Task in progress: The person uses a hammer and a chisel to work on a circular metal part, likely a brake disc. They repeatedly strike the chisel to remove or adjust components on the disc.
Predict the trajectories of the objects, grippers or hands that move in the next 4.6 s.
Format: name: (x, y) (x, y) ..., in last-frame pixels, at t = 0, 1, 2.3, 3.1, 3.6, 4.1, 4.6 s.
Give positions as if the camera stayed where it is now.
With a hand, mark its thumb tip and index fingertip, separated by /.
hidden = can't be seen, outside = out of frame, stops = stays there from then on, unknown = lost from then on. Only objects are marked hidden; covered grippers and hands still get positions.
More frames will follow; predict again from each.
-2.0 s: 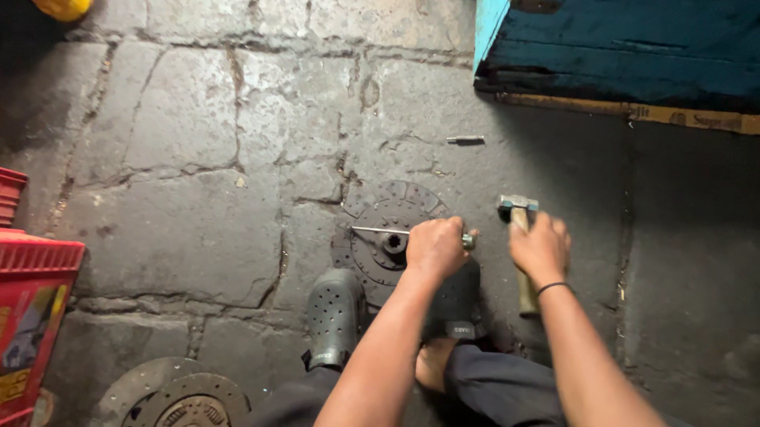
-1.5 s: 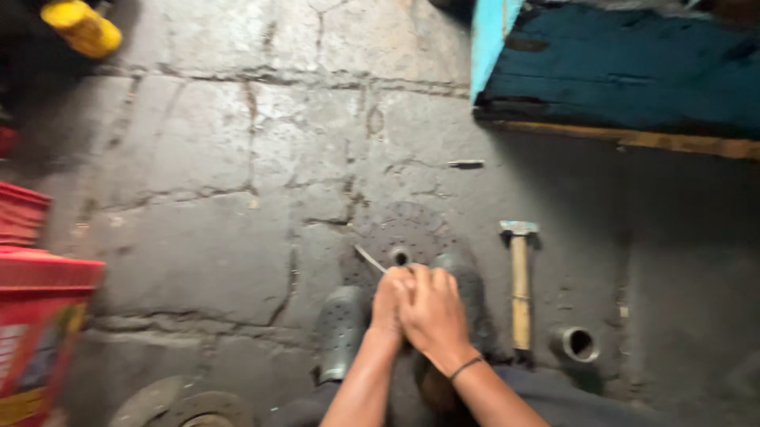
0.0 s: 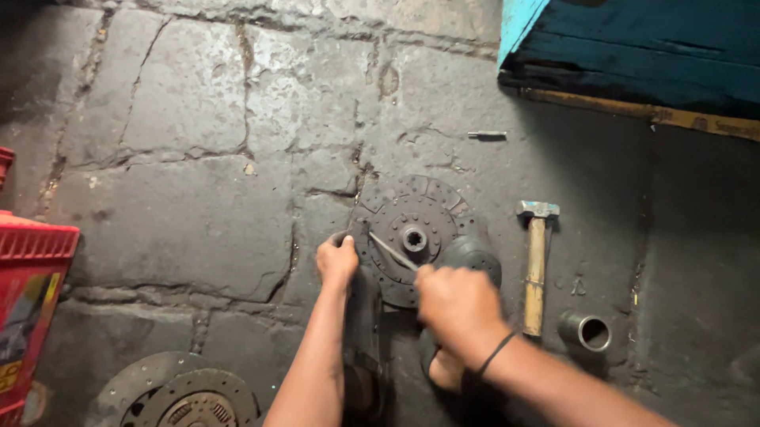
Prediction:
long green-handled screwdriver: (412, 266) (428, 259) (458, 257) (419, 265) (396, 258) (423, 245) (422, 261)
left hand: (350, 238)/(347, 234) (366, 223)/(342, 239) (410, 240)/(389, 248) (420, 288)/(411, 287) (338, 231)/(333, 239) stops
right hand: (424, 285)/(432, 289) (435, 266)/(439, 267) (483, 277)/(487, 271) (441, 285)/(428, 265) (412, 277)/(412, 271) (452, 256)/(438, 245) (442, 269)/(435, 262)

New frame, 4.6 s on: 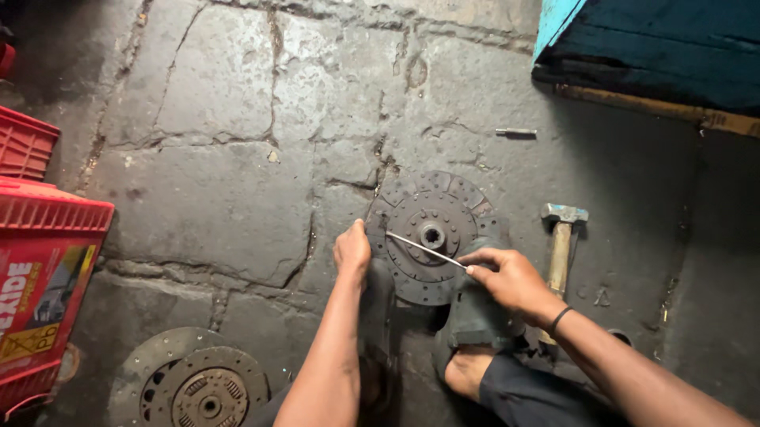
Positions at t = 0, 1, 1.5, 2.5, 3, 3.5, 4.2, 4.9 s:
wooden-handled hammer: (559, 263) (559, 263) (565, 259) (629, 341) (668, 358) (609, 362) (541, 331) (674, 353)
long green-handled screwdriver: (449, 260) (447, 251) (459, 257) (459, 239) (444, 236) (440, 237) (437, 244) (437, 232)
left hand: (358, 220)/(358, 233) (510, 267)/(508, 263) (533, 277)/(527, 268) (536, 253)/(517, 248) (513, 232)/(494, 239) (503, 248)/(488, 247) (494, 261)/(490, 257) (495, 253)/(490, 241)
right hand: (470, 270)/(462, 262) (520, 214)/(510, 209) (546, 271)/(577, 271) (596, 350)/(604, 341) (606, 345)/(636, 344) (528, 334)/(553, 322) (511, 330)/(517, 322) (615, 331)/(636, 336)

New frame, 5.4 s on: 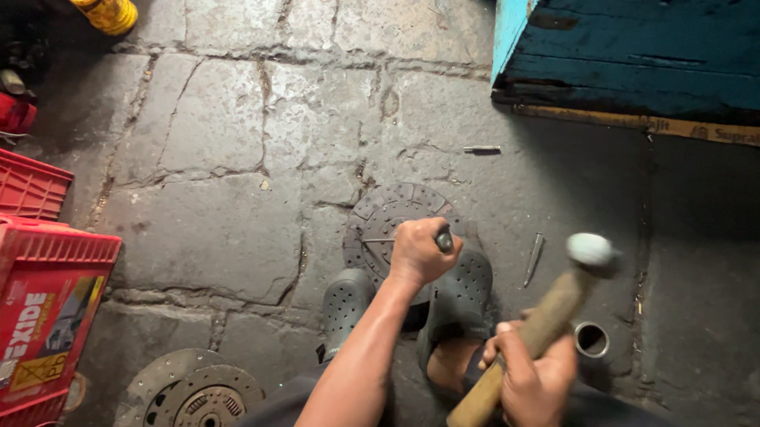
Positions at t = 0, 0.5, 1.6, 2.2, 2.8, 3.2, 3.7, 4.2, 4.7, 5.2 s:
wooden-handled hammer: (540, 329) (566, 308) (470, 322) (507, 308) (527, 275) (528, 271) (549, 300) stops
long green-handled screwdriver: (401, 241) (401, 241) (407, 246) (403, 243) (338, 203) (270, 194) outside (645, 304) (601, 214) (695, 230)
dark clutch disc with central hub: (397, 237) (397, 237) (397, 237) (397, 237) (397, 237) (397, 237) (397, 237) (397, 237) (404, 234) (423, 219)
left hand: (455, 235)/(442, 237) (456, 241)/(443, 238) (468, 248)/(457, 246) (458, 248)/(452, 241) (356, 175)/(353, 201) (272, 128)/(270, 166) unknown
right hand: (507, 329)/(530, 314) (515, 307)/(530, 302) (447, 330)/(453, 325) (485, 310)/(493, 309) (510, 272)/(520, 268) (529, 279)/(537, 265) outside (626, 333)/(589, 332) (588, 226)/(575, 244) (682, 255)/(663, 269)

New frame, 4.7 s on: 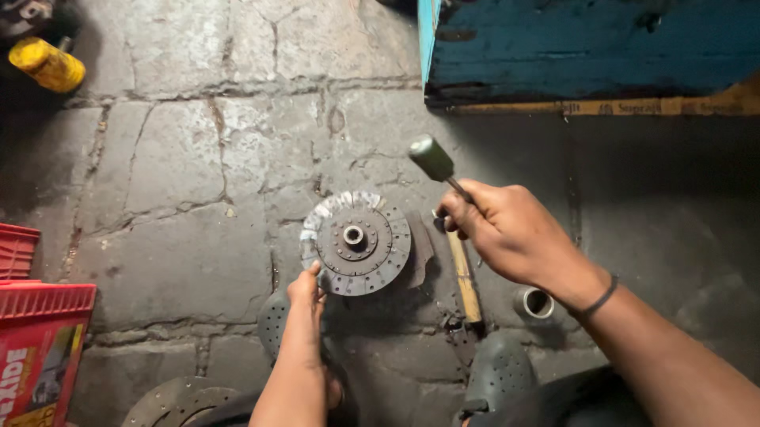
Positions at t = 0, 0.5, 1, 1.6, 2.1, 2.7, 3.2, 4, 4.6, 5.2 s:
long green-handled screwdriver: (458, 190) (506, 189) (501, 222) (592, 209) (588, 205) (567, 215) (443, 200) (424, 195) (404, 200) (404, 231)
dark clutch disc with central hub: (355, 241) (355, 219) (382, 246) (354, 256) (360, 256) (375, 249) stops
left hand: (321, 259)/(319, 271) (344, 216)/(326, 219) (382, 257)/(368, 244) (351, 246)/(335, 230) (357, 242)/(328, 226) (362, 230)/(344, 227) (376, 240)/(362, 239) (381, 247)/(370, 231) stops
right hand: (447, 199)/(450, 215) (497, 207)/(500, 221) (501, 237)/(507, 236) (644, 154)/(603, 156) (604, 161)/(574, 151) (621, 107)/(546, 146) (422, 201)/(443, 196) (429, 163)/(422, 167) (401, 162)/(409, 165) (401, 219)/(407, 210)

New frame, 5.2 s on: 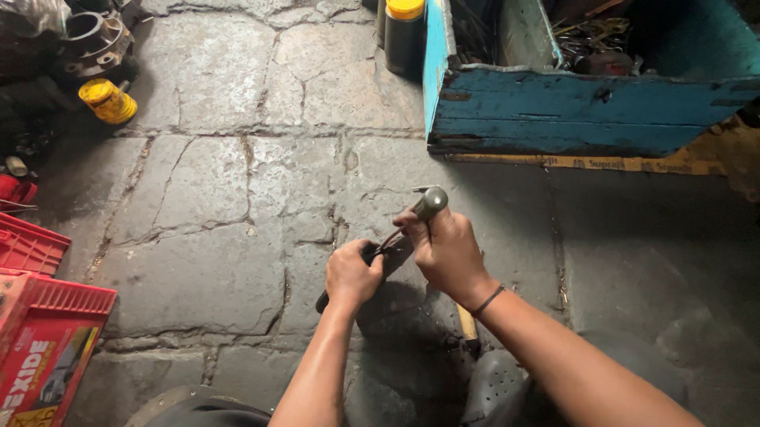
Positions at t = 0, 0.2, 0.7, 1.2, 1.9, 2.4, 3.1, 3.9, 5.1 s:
wooden-handled hammer: (467, 320) (467, 320) (467, 320) (456, 279) (483, 234) (505, 165) (480, 232) (481, 223) (454, 199)
long green-handled screwdriver: (406, 225) (407, 229) (395, 231) (377, 236) (374, 227) (400, 218) (392, 220) (391, 216) (385, 218)
left hand: (381, 256)/(375, 245) (380, 255)/(372, 245) (394, 234)/(378, 243) (369, 228)/(367, 241) (374, 224)/(368, 246) (388, 225)/(383, 247) (389, 225)/(386, 242) (391, 224)/(385, 242) (386, 231)/(379, 248)
right hand: (405, 216)/(408, 211) (411, 219)/(409, 214) (392, 230)/(386, 227) (443, 311)/(464, 295) (479, 289)/(473, 282) (464, 197)/(492, 162) (446, 254)/(482, 218) (453, 256)/(484, 230) (417, 222)/(452, 190)

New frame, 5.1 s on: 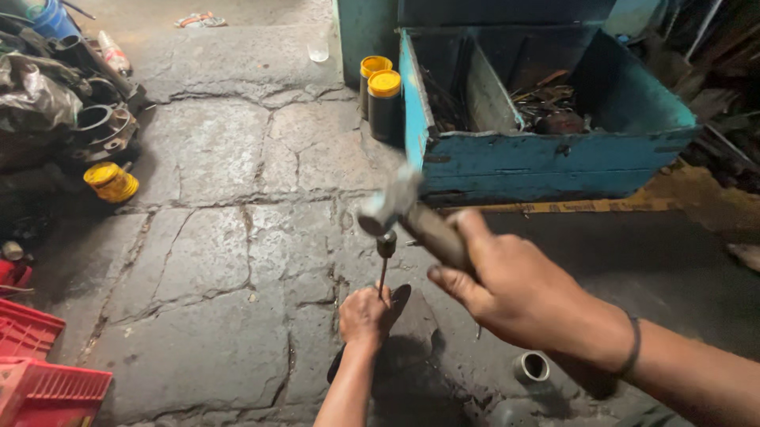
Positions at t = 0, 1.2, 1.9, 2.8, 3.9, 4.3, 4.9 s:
wooden-handled hammer: (451, 247) (490, 371) (446, 356) stops
long green-handled screwdriver: (384, 270) (349, 300) (374, 291) (476, 264) (415, 301) (393, 314) (390, 336)
dark clutch disc with central hub: (376, 324) (374, 314) (362, 329) (348, 336) (383, 372) (379, 367) (379, 356)
left hand: (385, 283)/(379, 299) (377, 295)/(373, 297) (363, 333)/(348, 336) (342, 332)/(317, 338) (330, 336)/(326, 368) (339, 346)/(322, 354) (339, 354)/(333, 343)
right hand: (422, 268)/(448, 240) (452, 310)/(460, 303) (369, 234)/(372, 260) (540, 209)/(543, 239) (410, 286)/(409, 276) (402, 332)/(391, 316) (422, 360)/(394, 346)

